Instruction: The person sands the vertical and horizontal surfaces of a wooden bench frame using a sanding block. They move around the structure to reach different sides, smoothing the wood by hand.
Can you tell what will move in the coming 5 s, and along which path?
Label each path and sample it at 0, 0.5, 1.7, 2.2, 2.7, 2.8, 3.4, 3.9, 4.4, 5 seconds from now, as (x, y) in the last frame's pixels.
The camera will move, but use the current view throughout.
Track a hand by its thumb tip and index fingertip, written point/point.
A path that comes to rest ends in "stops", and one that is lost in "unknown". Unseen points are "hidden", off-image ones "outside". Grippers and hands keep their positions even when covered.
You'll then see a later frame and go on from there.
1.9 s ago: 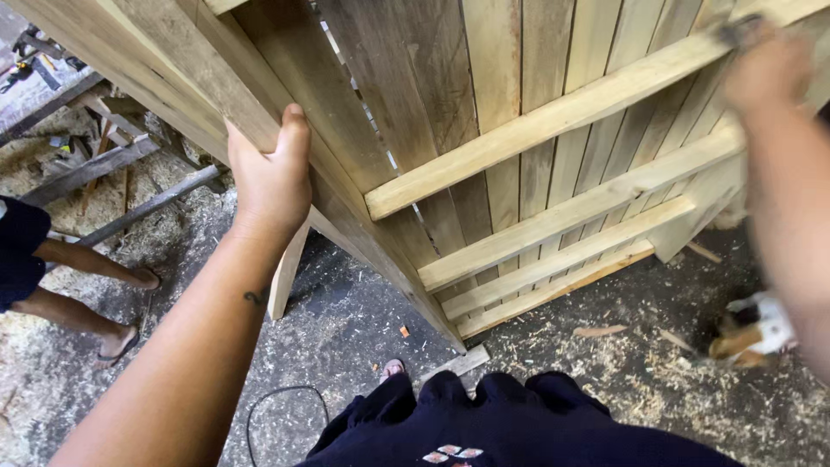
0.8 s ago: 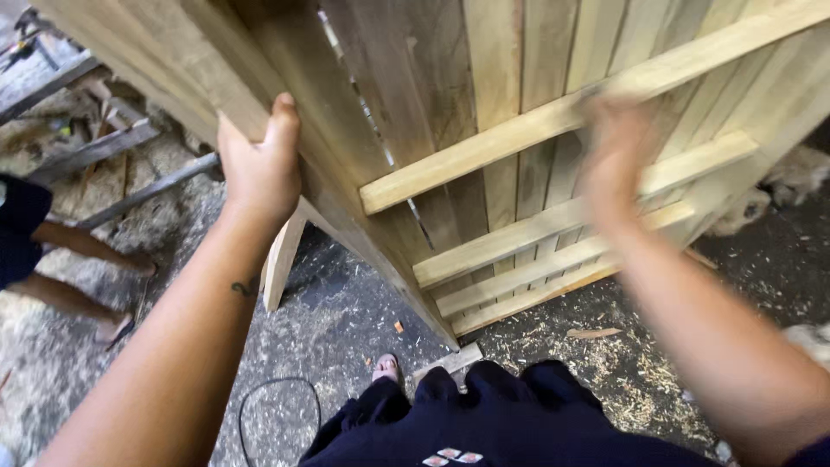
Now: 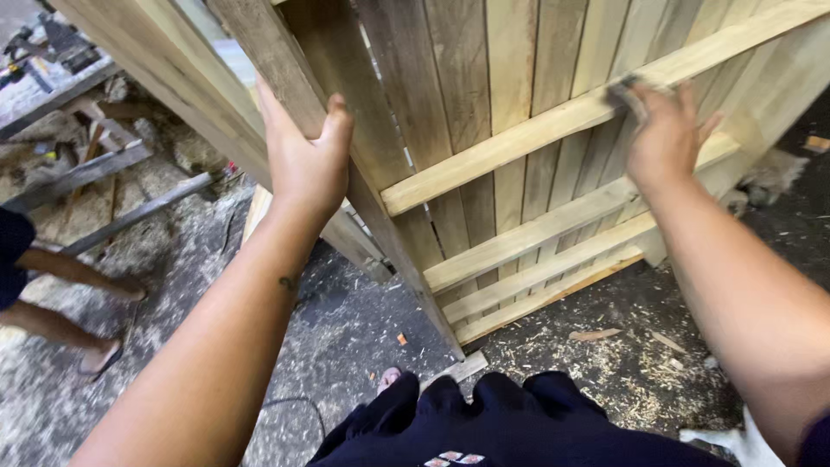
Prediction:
dark sanding block: (625, 96) (548, 135) (615, 133) (550, 160) (490, 185) (584, 66) outside outside outside outside
slatted wooden bench frame: (555, 140) (539, 151) (508, 153) (504, 149) (505, 150) (498, 156) (519, 144) (535, 139) (535, 145) (542, 144)
left hand: (338, 103)/(252, 66) (336, 107)/(244, 52) (348, 107)/(247, 50) (348, 105)/(242, 47) (353, 105)/(243, 47) (351, 108)/(239, 49) (364, 114)/(248, 47) (358, 114)/(248, 45) (353, 118)/(247, 45) (359, 113)/(249, 46)
right hand: (628, 97)/(620, 85) (562, 143)/(544, 136) (597, 127)/(586, 118) (557, 128)/(554, 121) (526, 149)/(523, 145) (569, 74)/(587, 38) unknown

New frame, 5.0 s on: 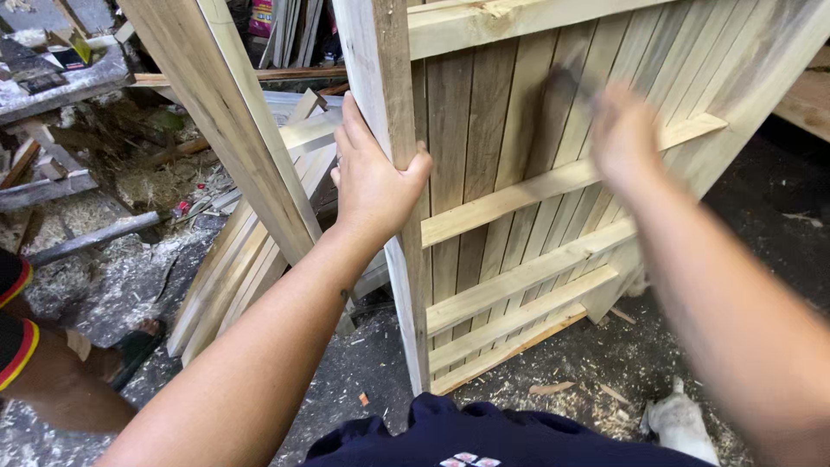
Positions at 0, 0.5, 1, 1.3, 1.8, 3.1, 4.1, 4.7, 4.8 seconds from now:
dark sanding block: (577, 88) (449, 254) (377, 128) (339, 62) (342, 51) hidden hidden (422, 189) (465, 142)
slatted wooden bench frame: (565, 188) (575, 182) (557, 183) (565, 165) (559, 153) (565, 167) (561, 166) stops
left hand: (424, 155)/(341, 94) (423, 241)/(387, 190) unknown
right hand: (617, 82)/(611, 64) (478, 241)/(473, 223) (369, 128)/(402, 78) (384, 149)/(416, 100) (395, 151)/(422, 112) (403, 148)/(429, 114) (397, 167)/(422, 111) (420, 212)/(436, 159) (463, 176)/(471, 148)

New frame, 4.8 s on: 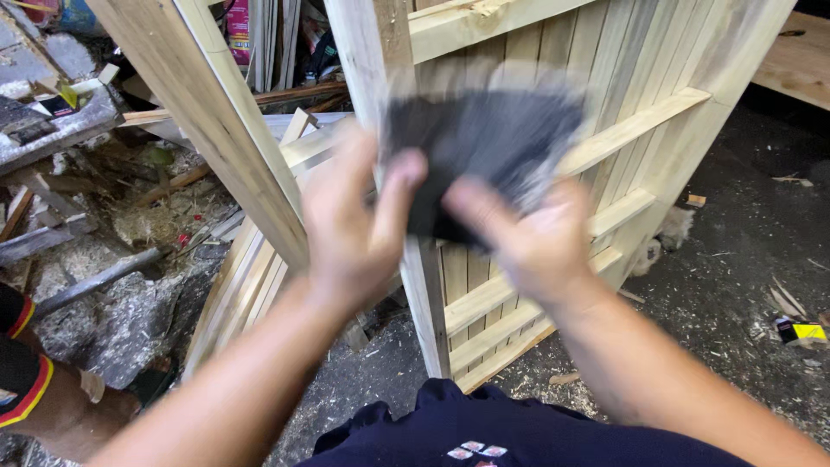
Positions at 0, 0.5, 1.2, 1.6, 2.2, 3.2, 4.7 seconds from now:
dark sanding block: (480, 156) (360, 29) (388, 40) (403, 46) (405, 60) (515, 344) (428, 308)
slatted wooden bench frame: (571, 169) (578, 168) (580, 169) (584, 172) (590, 175) (558, 196) (558, 196)
left hand: (385, 156)/(391, 135) (354, 18)/(390, 21) (339, 6)/(399, 26) (335, 19)/(392, 29) (344, 16)/(391, 33) (361, 169)/(360, 188) (400, 315)/(399, 288)
right hand: (481, 189)/(482, 160) (361, 87)/(399, 12) (394, 105)/(425, 48) (397, 117)/(415, 56) (410, 131)/(436, 80) (519, 350)/(517, 347) (395, 62)/(407, 69)

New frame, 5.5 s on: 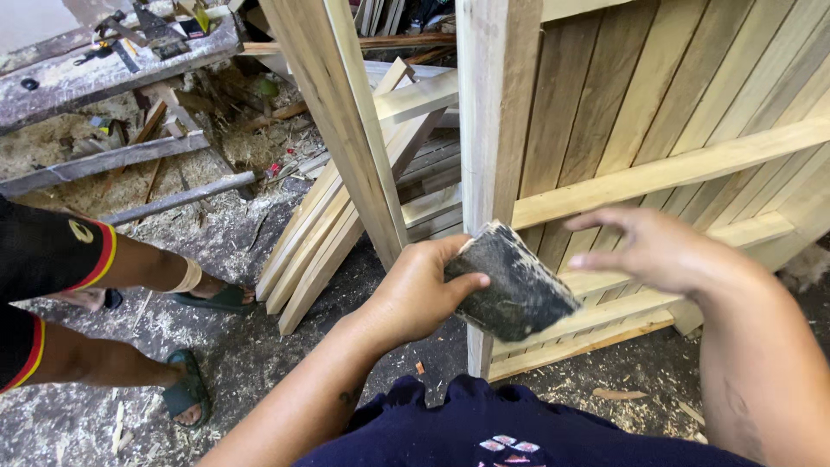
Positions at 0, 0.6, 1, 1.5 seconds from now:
dark sanding block: (511, 283) (652, 93) (517, 169) (526, 161)
slatted wooden bench frame: (661, 182) (661, 182) (702, 157) (711, 155)
left hand: (489, 281)/(492, 262) (461, 80)/(415, 27) (524, 40)/outside (542, 36)/outside
right hand: (564, 231)/(563, 199) (606, 115)/(608, 105) (489, 170)/(518, 108) (499, 172)/(530, 116)

